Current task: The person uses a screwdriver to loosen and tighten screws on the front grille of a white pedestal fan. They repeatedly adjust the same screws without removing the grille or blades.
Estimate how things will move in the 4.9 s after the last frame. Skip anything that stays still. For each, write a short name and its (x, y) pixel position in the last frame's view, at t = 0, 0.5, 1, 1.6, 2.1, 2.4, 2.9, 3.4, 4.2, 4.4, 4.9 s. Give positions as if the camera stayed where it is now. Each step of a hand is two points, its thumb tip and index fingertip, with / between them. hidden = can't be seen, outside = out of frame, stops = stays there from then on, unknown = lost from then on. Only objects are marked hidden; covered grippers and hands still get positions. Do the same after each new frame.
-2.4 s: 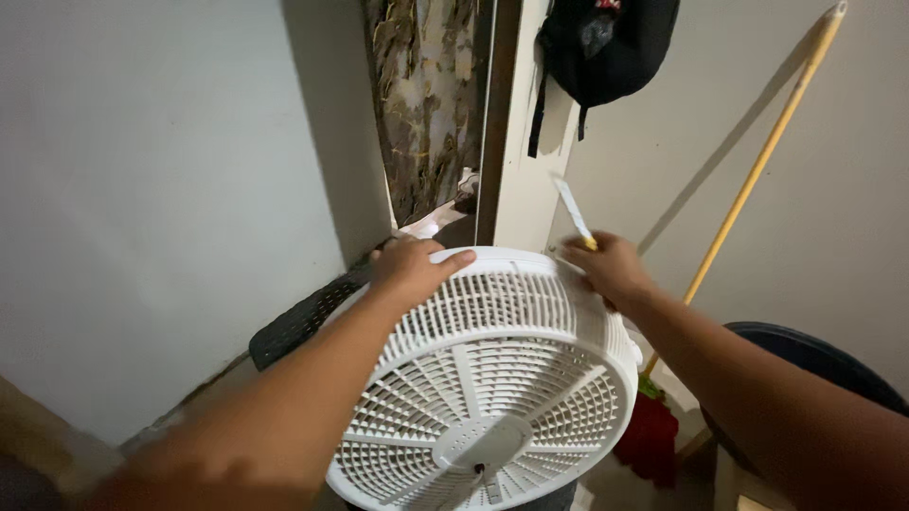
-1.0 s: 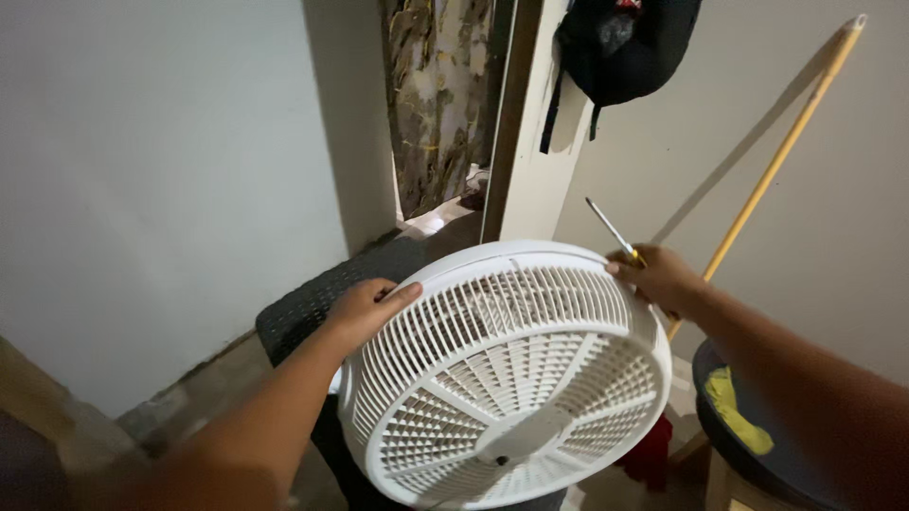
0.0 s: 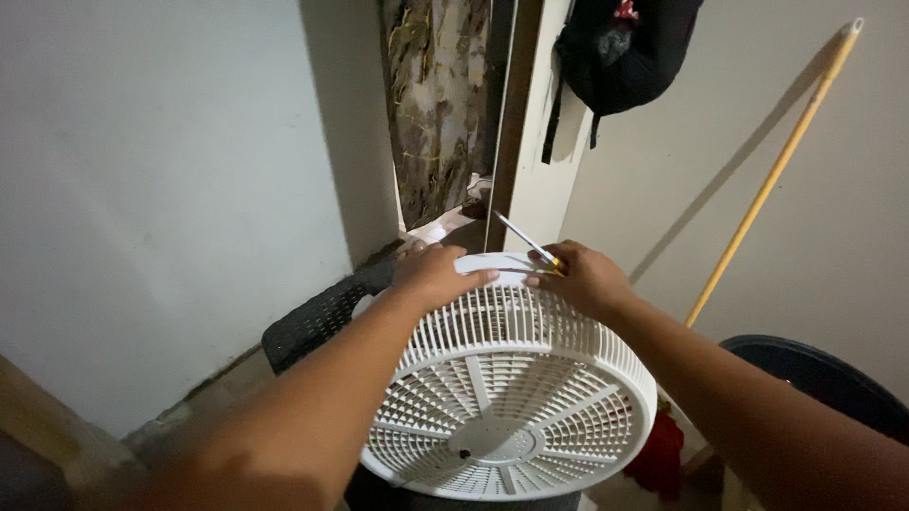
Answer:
white plastic fan: (497, 380) (506, 379) (514, 379) (523, 374) (514, 387) (489, 385) (484, 382) (487, 379) (487, 368) stops
screwdriver with black and yellow handle: (552, 263) (584, 263) (647, 279) (688, 286) (660, 295) (621, 281) (573, 296) (601, 304) stops
left hand: (498, 282)/(462, 261) (409, 302)/(396, 281) (457, 296)/(431, 285) (506, 272)/(474, 263) (496, 265)/(468, 259) (450, 252)/(423, 248) (467, 246)/(440, 247) (498, 248)/(480, 250) (502, 249)/(487, 250) (498, 253)/(485, 254) (496, 254)/(485, 257)
right hand: (525, 285)/(535, 258) (557, 280)/(564, 255) (614, 286)/(618, 278) (655, 290)/(652, 283) (635, 296)/(633, 295) (605, 285)/(604, 283) (575, 311)/(579, 298) (607, 316)/(613, 301) (607, 300)/(590, 304) (619, 303)/(601, 315) (602, 311)/(601, 319)

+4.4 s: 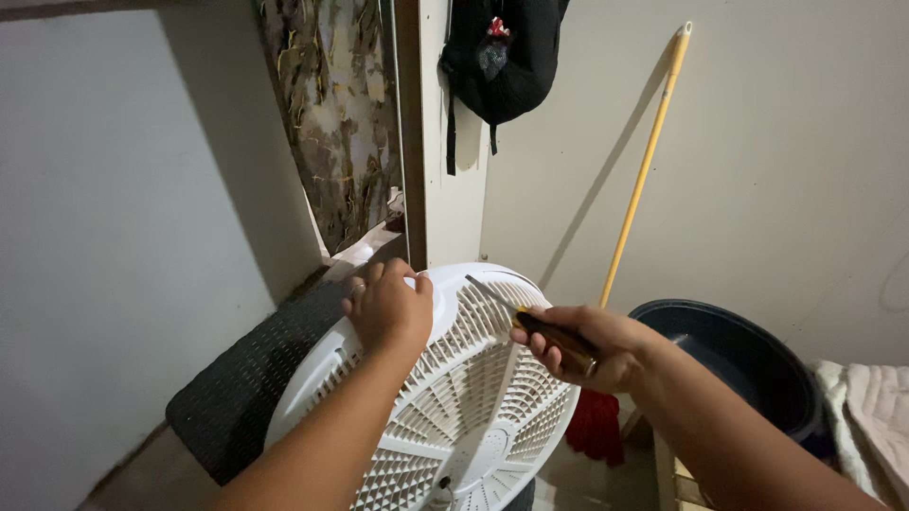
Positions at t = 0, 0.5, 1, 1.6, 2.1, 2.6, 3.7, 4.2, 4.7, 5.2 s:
screwdriver with black and yellow handle: (520, 312) (522, 312) (515, 317) (509, 311) (502, 325) (497, 328) (495, 325) (495, 321) (490, 323) (492, 329)
left hand: (421, 279)/(409, 281) (419, 280)/(409, 284) (418, 278)/(407, 282) (421, 279)/(413, 278) (451, 289)/(449, 274) (441, 294)/(458, 289) (439, 299)/(457, 287) (434, 296)/(452, 285) stops
right hand: (540, 310)/(526, 325) (526, 320)/(527, 327) (517, 324)/(513, 335) (516, 338)/(506, 303) (511, 337)/(507, 324) (517, 334)/(501, 347) (515, 329)/(493, 340) (529, 326)/(500, 340) (510, 342)/(515, 318) (509, 359)/(507, 329)

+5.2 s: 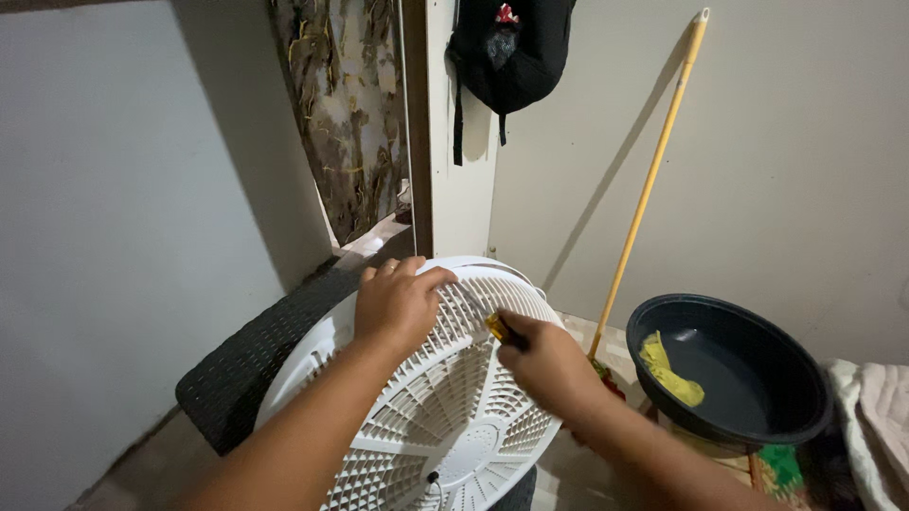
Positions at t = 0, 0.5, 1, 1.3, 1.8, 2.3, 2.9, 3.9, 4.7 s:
white plastic fan: (416, 389) (419, 389) (417, 393) (417, 394) (423, 394) (439, 397) (435, 401) stops
screwdriver with black and yellow handle: (494, 324) (489, 325) (488, 331) (492, 328) (514, 298) (497, 276) (480, 277) (470, 283) (474, 288)
left hand: (431, 290)/(451, 280) (432, 294)/(450, 287) (428, 283)/(428, 263) (426, 282)/(423, 265) (426, 282)/(421, 268) (430, 279)/(418, 274) (415, 285)/(409, 276) (407, 295)/(427, 280) (421, 301)/(407, 276)
right hand: (510, 356)/(509, 324) (513, 336)/(494, 337) (498, 367)/(503, 322) (497, 363)/(496, 315) (510, 325)/(524, 319) (496, 303)/(498, 282) (476, 308)/(488, 286) (471, 316)/(474, 300) (476, 319)/(478, 310)

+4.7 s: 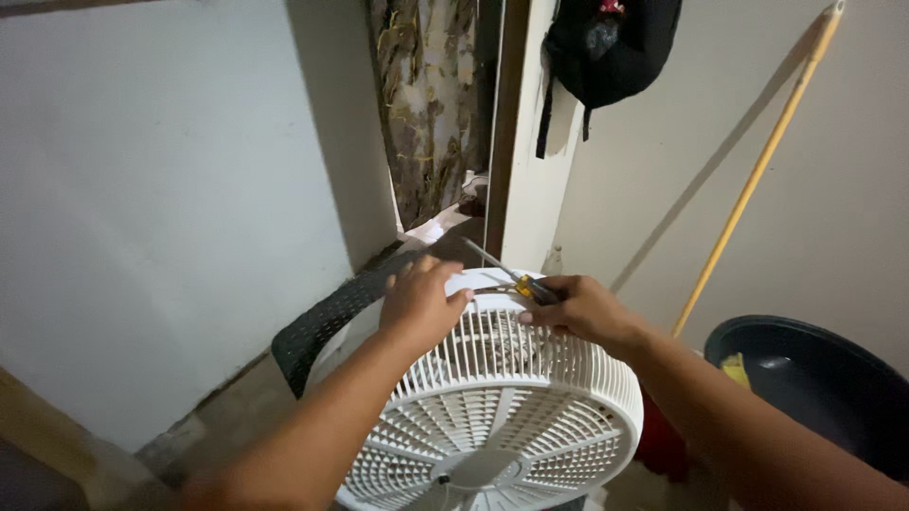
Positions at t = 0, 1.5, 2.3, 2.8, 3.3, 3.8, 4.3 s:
screwdriver with black and yellow handle: (523, 285) (469, 331) (472, 351) stops
left hand: (469, 293)/(456, 268) (479, 342)/(468, 323) (486, 357)/(465, 365) (482, 346)/(481, 366) (455, 352)/(476, 363) (477, 348)/(475, 359) (475, 351)/(478, 366)
right hand: (522, 317)/(525, 308) (528, 337)/(535, 287) (521, 335)/(529, 290) (518, 331)/(528, 289) stops

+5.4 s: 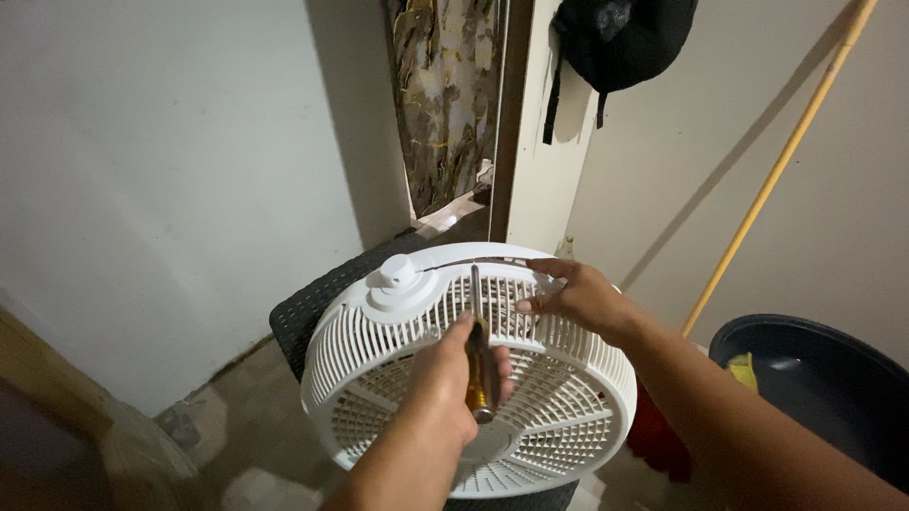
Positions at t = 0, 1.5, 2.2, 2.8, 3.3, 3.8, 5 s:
white plastic fan: (470, 372) (472, 370) (480, 360) stops
screwdriver with black and yellow handle: (479, 328) (472, 328) (472, 229) (488, 232) (485, 235) (486, 237) (493, 235)
left hand: (467, 323)/(487, 340) (492, 338)/(480, 345) (483, 259)/(464, 232) (491, 253)/(475, 238) (490, 258)/(478, 239) stops
right hand: (522, 308)/(535, 272) (518, 302)/(530, 267) (540, 303)/(543, 258) (545, 300)/(549, 267) (532, 280)/(532, 251) (502, 275)/(494, 263) (494, 273)/(509, 267)

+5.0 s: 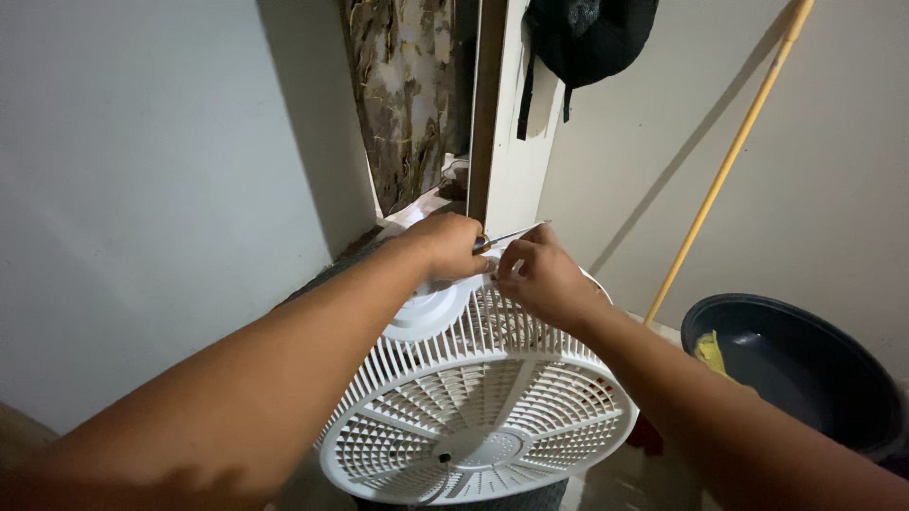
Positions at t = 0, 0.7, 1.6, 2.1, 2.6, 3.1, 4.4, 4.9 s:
white plastic fan: (476, 379) (472, 385) (451, 376) (449, 379) (450, 380) (449, 379) (435, 387) (445, 386)
screwdriver with black and yellow handle: (483, 243) (502, 244) (517, 244) (512, 242) (509, 244) (513, 243) (522, 254) (527, 250)
left hand: (486, 271)/(471, 252) (494, 271)/(484, 257) (502, 268)/(496, 258) (503, 269)/(492, 258) (501, 272)/(488, 257) (502, 272)/(490, 256) (514, 285)/(522, 256) (519, 281)/(520, 246)
right hand: (489, 285)/(503, 278) (514, 294)/(510, 278) (520, 296)/(519, 285) (518, 294)/(521, 286) (518, 295)/(527, 277) (514, 280)/(523, 275) outside/(783, 506) outside

